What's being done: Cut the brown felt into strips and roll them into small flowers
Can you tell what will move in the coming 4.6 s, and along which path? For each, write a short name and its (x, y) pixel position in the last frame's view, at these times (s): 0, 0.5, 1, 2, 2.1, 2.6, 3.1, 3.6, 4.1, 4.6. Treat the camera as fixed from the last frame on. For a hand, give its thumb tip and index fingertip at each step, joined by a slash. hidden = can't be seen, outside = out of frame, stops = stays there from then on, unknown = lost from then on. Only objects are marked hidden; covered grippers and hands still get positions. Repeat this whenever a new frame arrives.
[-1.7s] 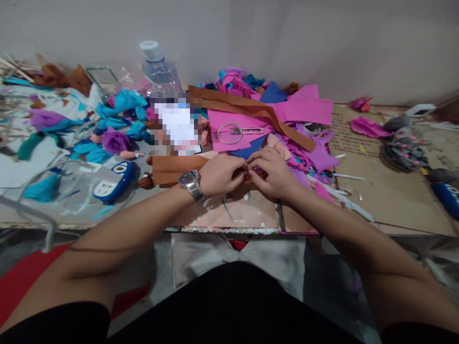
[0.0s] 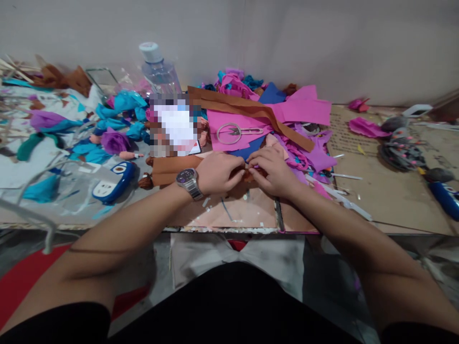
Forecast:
left hand: (242, 172)/(240, 172) (237, 166)/(236, 167) (235, 164)/(234, 165) (242, 175)/(243, 178) (241, 174)/(242, 175) (238, 172)/(236, 172) (234, 170)/(232, 170) (237, 177)/(232, 172) (237, 175)/(235, 175) (234, 169)/(233, 171)
right hand: (251, 169)/(250, 170) (255, 170)/(254, 171) (256, 167)/(256, 169) (248, 173)/(247, 173) (248, 174)/(246, 172) (247, 178)/(244, 168) (250, 181)/(244, 167) (250, 182)/(244, 169) (254, 179)/(249, 172) (254, 184)/(251, 172)

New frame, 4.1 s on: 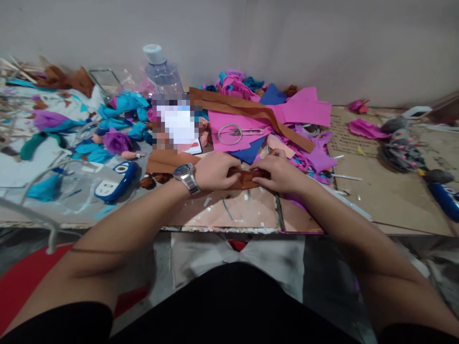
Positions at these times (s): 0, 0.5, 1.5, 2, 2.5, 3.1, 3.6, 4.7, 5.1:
right hand: (254, 179)/(249, 172) (255, 184)/(252, 172) (252, 175)/(252, 171) (249, 174)/(247, 175) (246, 175)/(244, 176) (246, 173)/(246, 175) stops

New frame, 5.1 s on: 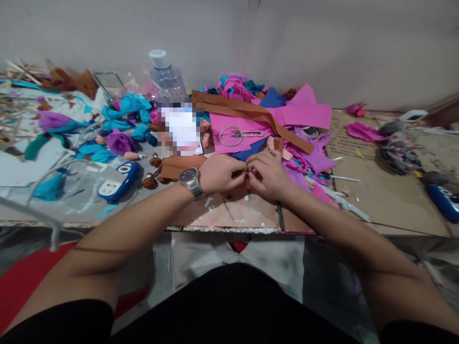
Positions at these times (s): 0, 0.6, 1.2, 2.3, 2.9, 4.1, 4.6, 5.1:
wide brown felt strip: (240, 187) (241, 184) (242, 183) (244, 174) (244, 185) (243, 167) (242, 187) (241, 183)
left hand: (244, 174)/(239, 178) (248, 171)/(243, 173) (246, 172)/(244, 173) (231, 162)/(234, 160) (242, 177)/(240, 180) (220, 152)/(216, 155) (243, 177)/(245, 176) (237, 168)/(234, 172)
right hand: (249, 173)/(250, 174) (252, 171)/(253, 173) (252, 171)/(253, 173) (256, 167)/(258, 170) (248, 173)/(248, 175) (265, 160)/(266, 163) (251, 175)/(252, 177) (252, 172)/(252, 174)

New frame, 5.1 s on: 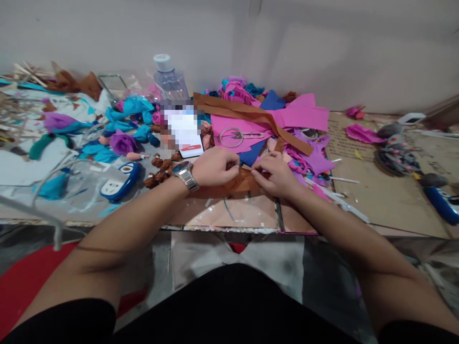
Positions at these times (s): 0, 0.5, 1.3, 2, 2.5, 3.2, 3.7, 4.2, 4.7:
left hand: (237, 169)/(234, 173) (241, 178)/(239, 181) (245, 177)/(236, 182) (245, 173)/(240, 179) (248, 173)/(240, 178) (247, 171)/(238, 177) (246, 172)/(241, 177) stops

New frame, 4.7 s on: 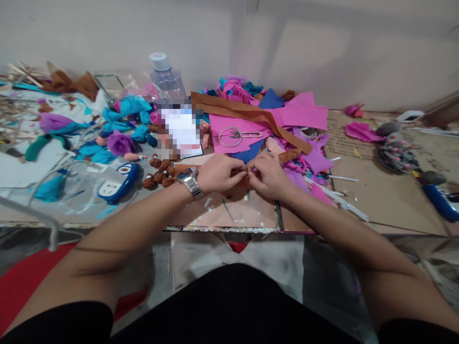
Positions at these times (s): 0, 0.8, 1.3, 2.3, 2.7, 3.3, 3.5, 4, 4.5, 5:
wide brown felt strip: (241, 186) (242, 183) (242, 177) (240, 186) (236, 189) stops
left hand: (245, 174)/(243, 178) (238, 171)/(241, 173) (232, 163)/(231, 166) (247, 174)/(238, 180) (246, 177)/(238, 181) (245, 177)/(238, 181) (243, 178)/(238, 182) (241, 179)/(240, 181) (245, 174)/(239, 180) (246, 175)/(239, 179)

